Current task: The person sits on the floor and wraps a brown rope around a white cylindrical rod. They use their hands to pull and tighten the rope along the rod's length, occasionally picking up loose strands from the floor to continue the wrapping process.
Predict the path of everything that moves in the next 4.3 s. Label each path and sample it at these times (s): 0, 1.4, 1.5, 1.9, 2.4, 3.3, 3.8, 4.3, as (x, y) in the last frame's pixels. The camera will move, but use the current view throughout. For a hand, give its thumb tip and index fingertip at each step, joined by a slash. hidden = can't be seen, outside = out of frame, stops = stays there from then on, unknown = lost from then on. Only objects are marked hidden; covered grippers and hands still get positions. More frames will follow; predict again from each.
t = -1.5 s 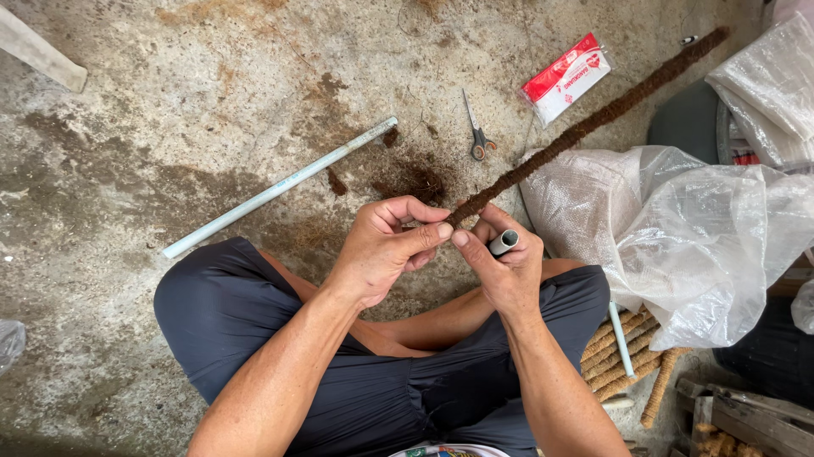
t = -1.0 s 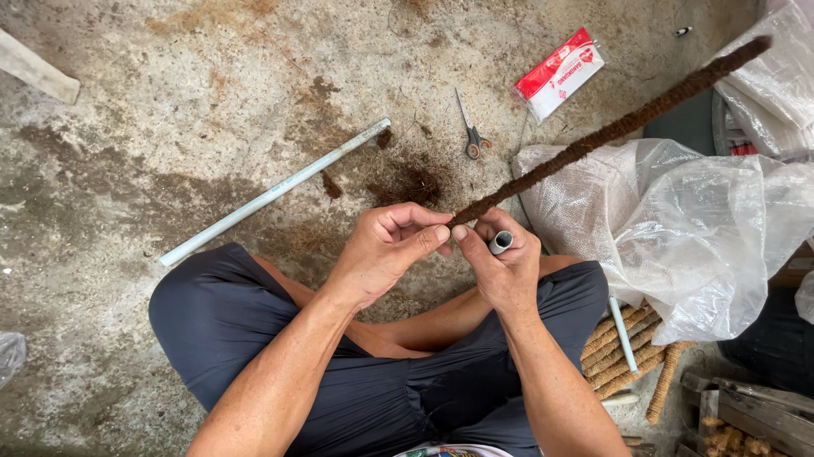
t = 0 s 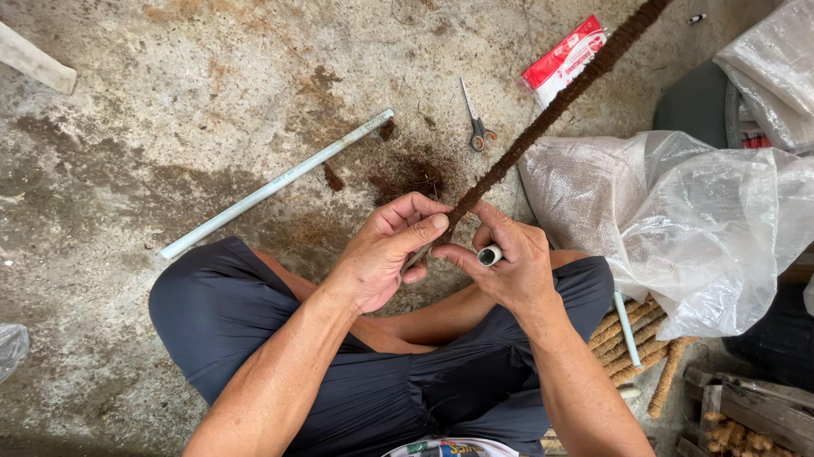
brown fiber-wrapped rod: (541, 123) (566, 146) (569, 155) (563, 174) (569, 155) (577, 156) (557, 188) (530, 333)
short pale pipe thread spool: (491, 256) (461, 281) (452, 293) (442, 307) (467, 302) (477, 291) (442, 311) (509, 251)
left hand: (438, 219)/(448, 218) (444, 211)/(438, 197) (442, 216)/(439, 197) (444, 220)/(443, 202) (444, 218)/(430, 222) (446, 218)/(445, 195) (447, 224)/(448, 214) (445, 288)/(451, 286)
right hand: (440, 258)/(471, 200) (432, 273)/(455, 273) (429, 283)/(453, 283) (441, 305)/(445, 289) (432, 282)/(453, 282) (440, 278)/(458, 276) (442, 303)/(449, 293) (496, 268)/(501, 247)

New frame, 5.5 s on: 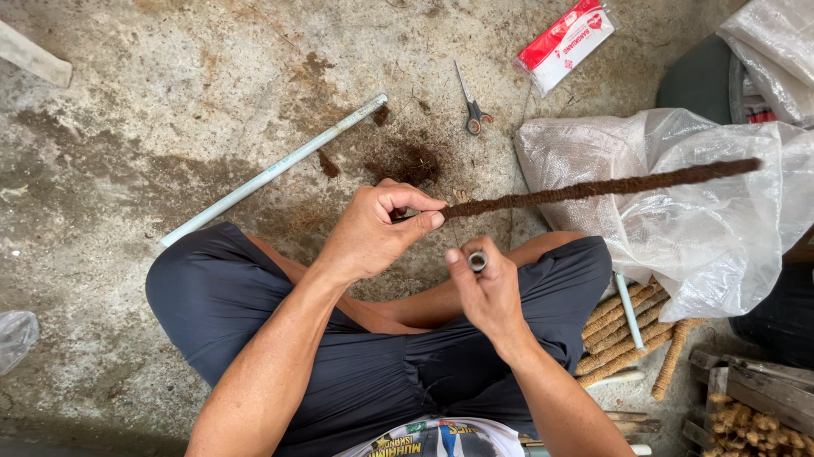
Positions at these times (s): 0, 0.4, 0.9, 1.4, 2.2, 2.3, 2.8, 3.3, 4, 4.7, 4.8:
brown fiber-wrapped rod: (579, 192) (532, 209) (527, 297) (540, 310) (598, 250) (588, 230) (544, 219) (463, 248) (608, 270) (558, 216) (549, 225)
short pale pipe thread spool: (477, 261) (435, 280) (488, 237) (497, 241) (481, 263) (473, 271) (433, 298) (483, 245) (512, 244) (442, 274) (440, 274)
left hand: (439, 223)/(442, 212) (436, 224)/(439, 213) (434, 261)/(439, 260) (437, 270)/(443, 265) (450, 241)/(459, 224) (447, 237)/(453, 222) (441, 228)/(443, 215) (442, 255)/(444, 246) (453, 253)/(455, 243) (445, 229)/(446, 219) (446, 233)/(447, 223)
right hand: (450, 253)/(464, 268) (444, 274)/(445, 261) (468, 255)/(487, 239) (469, 260)/(495, 251) (450, 254)/(451, 270) (445, 259)/(456, 269) (437, 297)/(437, 281) (479, 254)/(479, 234) (482, 257)/(490, 262) (438, 274)/(445, 260) (440, 278)/(446, 260)

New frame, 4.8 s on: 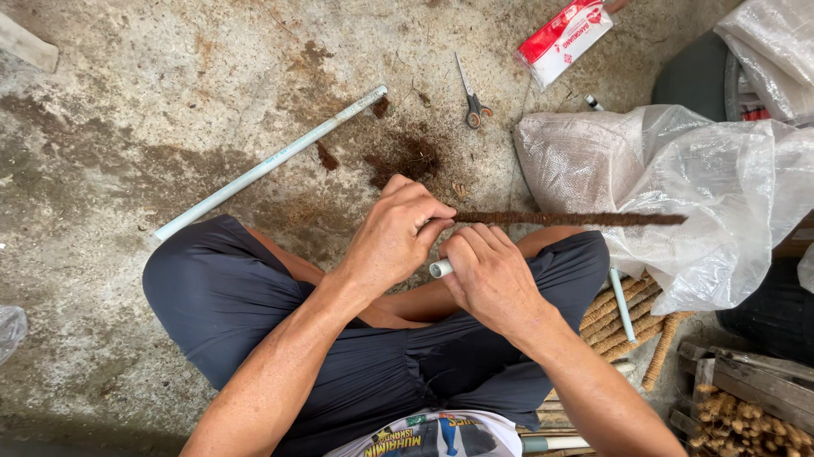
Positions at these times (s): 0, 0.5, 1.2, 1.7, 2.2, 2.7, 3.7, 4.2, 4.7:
brown fiber-wrapped rod: (555, 218) (582, 245) (623, 285) (595, 119) (605, 121) (598, 124) (615, 145) (616, 146) (610, 131)
short pale pipe thread spool: (444, 268) (468, 269) (511, 237) (497, 212) (497, 212) (500, 214) (499, 224) (495, 218) (497, 216)
left hand: (450, 226)/(451, 216) (441, 260)/(441, 257) (462, 263)/(469, 254) (446, 219)/(454, 203) (449, 221)/(459, 204) (451, 226)/(462, 213) (451, 211)/(453, 198) (451, 208)/(457, 205) (451, 204)/(457, 197)
right hand: (444, 272)/(450, 254) (469, 270)/(471, 256) (489, 248)/(497, 249) (472, 230)/(488, 211) (470, 221)/(481, 219) (468, 222)/(480, 218) (467, 222)/(485, 223) (464, 214)/(477, 216) (464, 210)/(478, 212)

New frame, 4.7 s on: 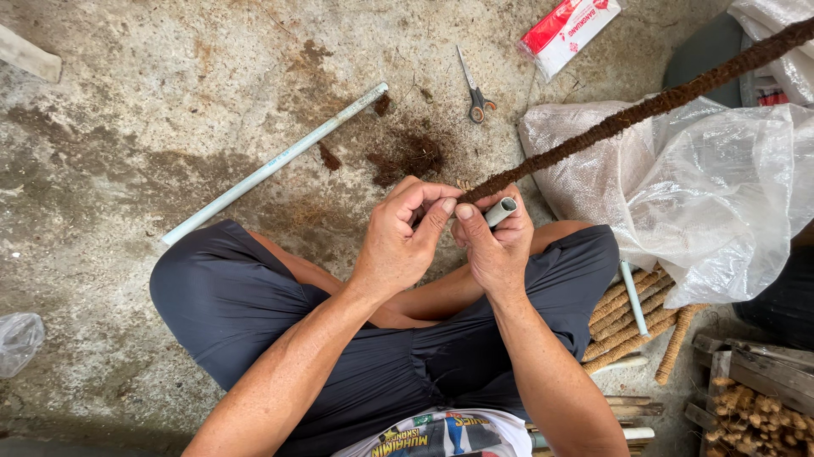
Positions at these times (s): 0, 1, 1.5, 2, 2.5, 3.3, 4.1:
brown fiber-wrapped rod: (616, 124) (600, 110) (578, 97) (570, 97) (614, 87) (608, 89) (582, 89)
short pale pipe thread spool: (500, 213) (502, 215) (497, 232) (504, 218) (496, 236) (491, 227) (490, 219)
left hand: (452, 203)/(458, 196) (443, 214)/(453, 198) (443, 222)/(449, 209) (439, 215)/(442, 203) (447, 213)/(454, 204) (452, 208)/(447, 195) (449, 204)/(456, 187)
right hand: (466, 208)/(480, 210) (477, 225)/(478, 214) (455, 238)/(474, 218) (464, 235)/(486, 223) (462, 222)/(477, 216) (462, 218)/(468, 207) (457, 214)/(467, 203)

